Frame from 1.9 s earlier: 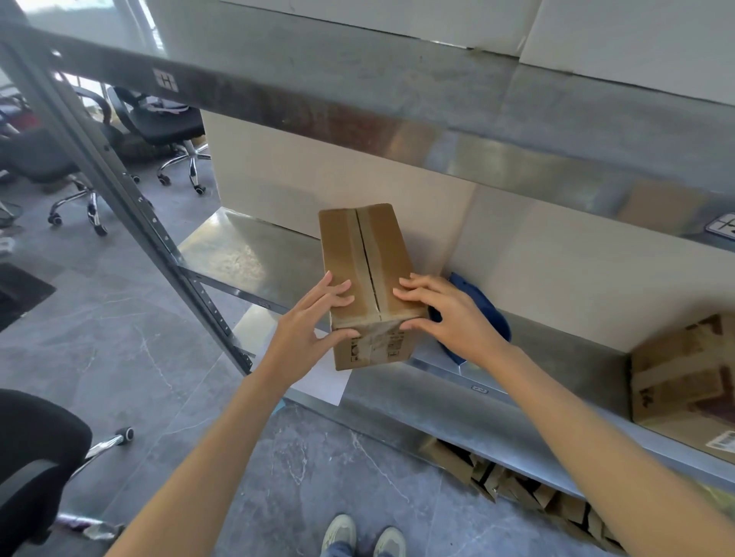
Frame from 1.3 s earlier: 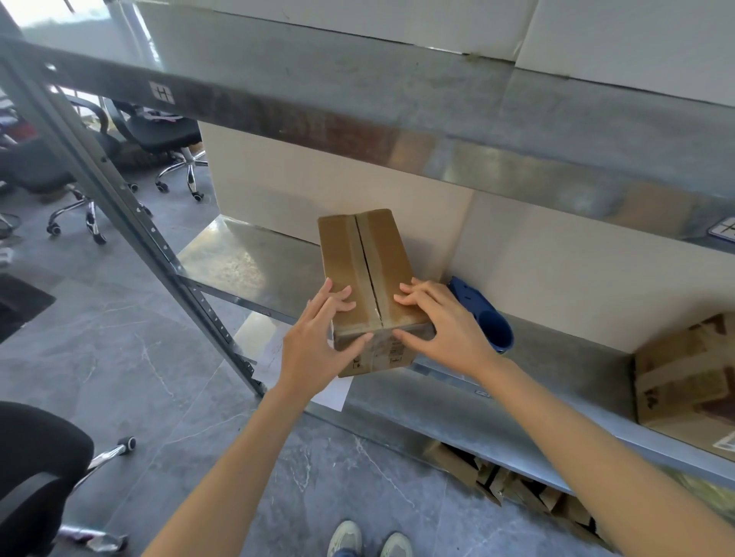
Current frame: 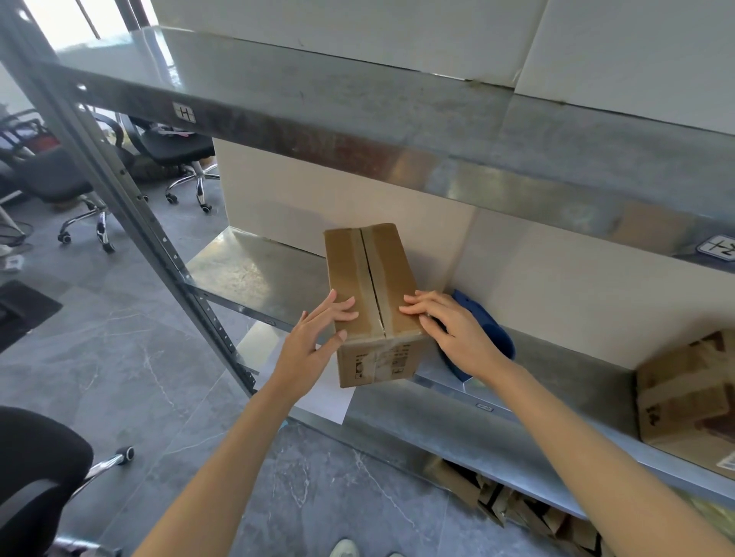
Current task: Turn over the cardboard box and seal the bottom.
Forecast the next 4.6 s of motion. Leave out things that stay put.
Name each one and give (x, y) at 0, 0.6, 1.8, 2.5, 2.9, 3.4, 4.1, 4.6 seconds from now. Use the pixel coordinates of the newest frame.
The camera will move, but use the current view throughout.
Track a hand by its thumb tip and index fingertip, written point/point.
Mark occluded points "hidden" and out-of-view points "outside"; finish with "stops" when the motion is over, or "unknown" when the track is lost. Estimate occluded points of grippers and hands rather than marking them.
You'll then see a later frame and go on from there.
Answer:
left hand: (345, 327)/(357, 315) (334, 332)/(356, 315) (381, 338)/(359, 312) (368, 349)/(359, 312) (362, 356)/(360, 310) (368, 349)/(360, 312) (365, 332)/(361, 313) (327, 319)/(307, 298)
right hand: (420, 318)/(400, 308) (428, 320)/(405, 302) (388, 342)/(397, 305) (405, 339)/(395, 301) (414, 342)/(398, 302) (389, 345)/(396, 304) (401, 343)/(397, 305) (366, 351)/(360, 324)

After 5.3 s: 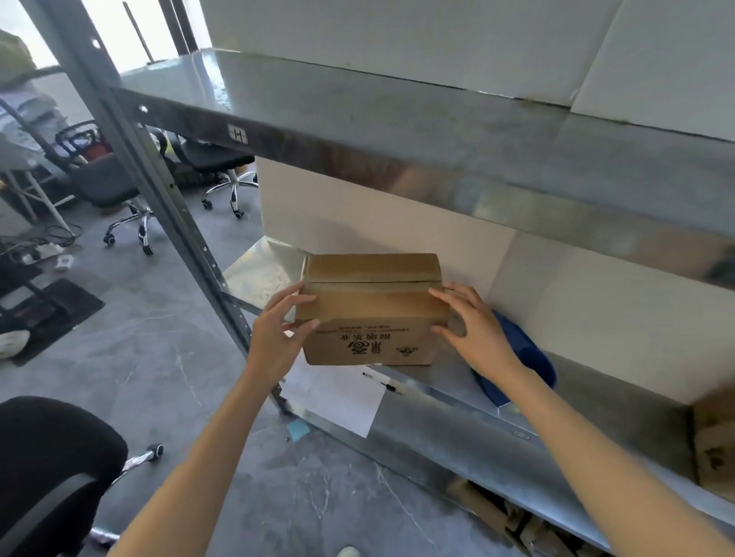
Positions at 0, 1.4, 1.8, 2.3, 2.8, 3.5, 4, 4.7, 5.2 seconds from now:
small brown cardboard box: (372, 308) (378, 308) (393, 307) stops
blue tape dispenser: (516, 358) (516, 358) (516, 358) (516, 358) (513, 359) (537, 352) (530, 349) (496, 346) (459, 388)
left hand: (316, 321)/(314, 300) (380, 306)/(355, 279) (387, 316)/(361, 287) (376, 335)/(351, 302) (369, 339)/(348, 303) (373, 321)/(359, 292) (397, 327)/(388, 296) (398, 332)/(390, 300) (376, 339)/(404, 319)
right hand: (431, 329)/(430, 288) (433, 336)/(432, 296) (472, 337)/(466, 304) (494, 371)/(492, 336) (506, 371)/(491, 318) (510, 340)/(509, 309) (506, 341)/(494, 300) (468, 347)/(455, 300) (438, 387)/(408, 352)

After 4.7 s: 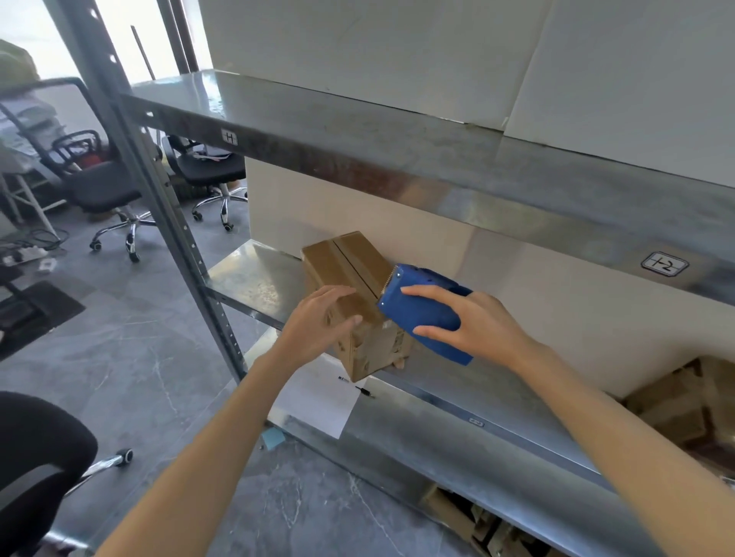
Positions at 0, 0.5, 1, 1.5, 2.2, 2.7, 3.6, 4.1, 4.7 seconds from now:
blue tape dispenser: (430, 310) (398, 341) (412, 344) (429, 347) (459, 359) (466, 360) (453, 346) stops
left hand: (361, 315)/(356, 289) (341, 320)/(365, 302) (349, 326)/(362, 321) (358, 335)/(370, 325) (319, 334)/(323, 332) (344, 325)/(345, 312) (347, 335)/(358, 314) (354, 338)/(357, 310) (339, 321)/(348, 311)
right hand: (417, 324)/(407, 283) (390, 356)/(365, 325) (402, 358)/(378, 326) (415, 363)/(388, 333) (442, 368)/(416, 339) (449, 368)/(425, 340) (441, 357)/(420, 325) stops

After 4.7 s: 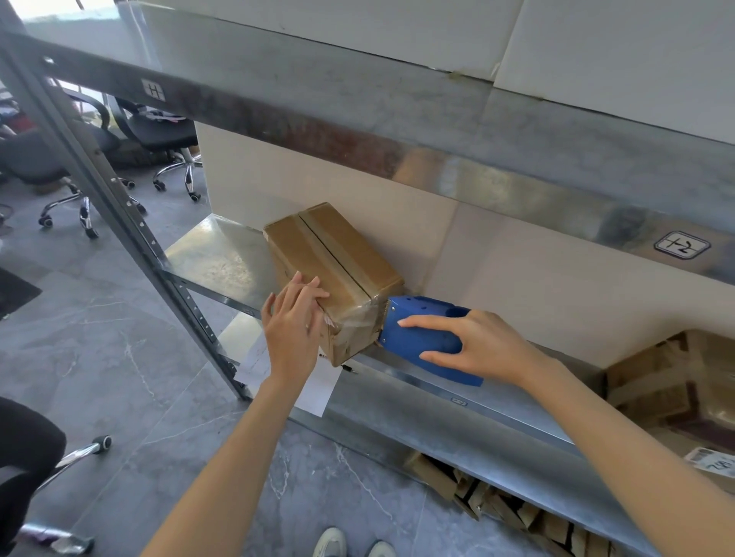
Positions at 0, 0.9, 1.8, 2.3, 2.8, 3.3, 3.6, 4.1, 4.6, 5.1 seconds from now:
small brown cardboard box: (334, 281) (329, 283) (313, 282) stops
blue tape dispenser: (432, 338) (422, 337) (383, 322) (452, 309) (417, 298) (404, 297) (421, 316) (429, 315) (432, 309) (432, 309)
left hand: (311, 306)/(321, 295) (337, 328)/(316, 289) (307, 324)/(290, 286) (307, 322)/(292, 285) (308, 323)/(290, 288) (309, 322)/(290, 288) (307, 322)/(290, 288) (308, 324)/(290, 288) (308, 325)/(290, 286) (295, 316)/(290, 283)
right hand: (423, 349)/(401, 316) (409, 357)/(387, 313) (383, 338)/(352, 311) (442, 321)/(417, 292) (393, 310)/(376, 276) (380, 306)/(375, 273) (417, 321)/(417, 283) (414, 326)/(425, 280) (412, 306)/(416, 260) (348, 304)/(336, 276)

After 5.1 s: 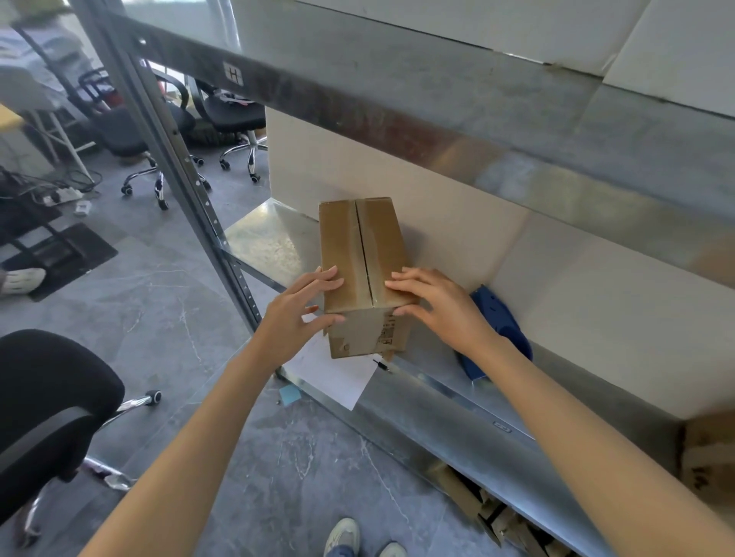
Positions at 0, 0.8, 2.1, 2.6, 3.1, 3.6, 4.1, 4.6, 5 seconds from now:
left hand: (343, 314)/(341, 279) (350, 302)/(343, 279) (319, 303)/(339, 283) (320, 300)/(339, 281) (339, 295)/(339, 278) (351, 315)/(338, 277) (356, 311)/(338, 278) (345, 320)/(336, 278) (376, 330)/(363, 293)
right hand: (398, 309)/(389, 278) (379, 302)/(390, 288) (417, 307)/(396, 266) (414, 288)/(397, 263) (391, 295)/(391, 261) (390, 310)/(388, 275) (386, 307)/(384, 281) (405, 314)/(387, 280) (432, 299)/(411, 275)

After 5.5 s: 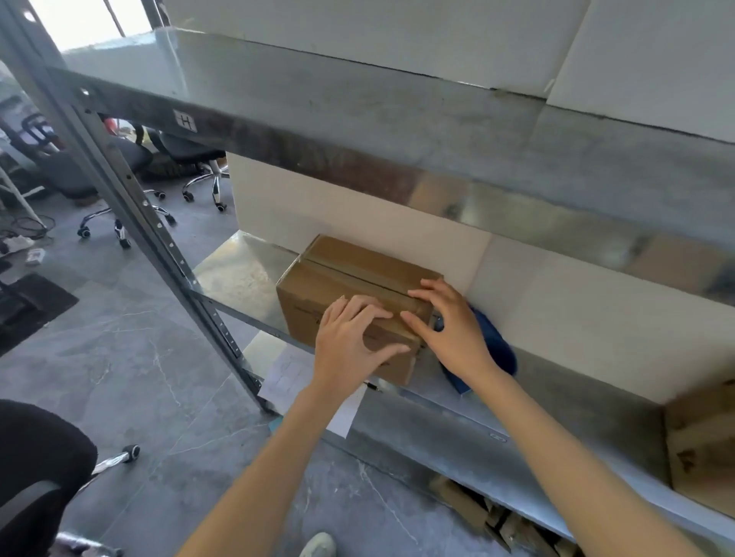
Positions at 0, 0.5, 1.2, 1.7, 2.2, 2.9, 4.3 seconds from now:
small brown cardboard box: (358, 307) (356, 303) (355, 303) (353, 303) (346, 303) (333, 291) (310, 280)
blue tape dispenser: (482, 347) (482, 347) (482, 347) (482, 347) (482, 347) (454, 343) (401, 321)
left hand: (410, 344)/(387, 318) (336, 277)/(328, 252) (336, 278)/(330, 241) (332, 277)/(330, 254) (305, 307)/(304, 260) (290, 293)/(284, 249) (266, 283)/(266, 235)
right hand: (403, 312)/(406, 293) (394, 289)/(413, 279) (386, 292)/(412, 268) (393, 291)/(409, 281) (373, 327)/(408, 292) (455, 344)/(474, 327) (415, 317)/(431, 290)

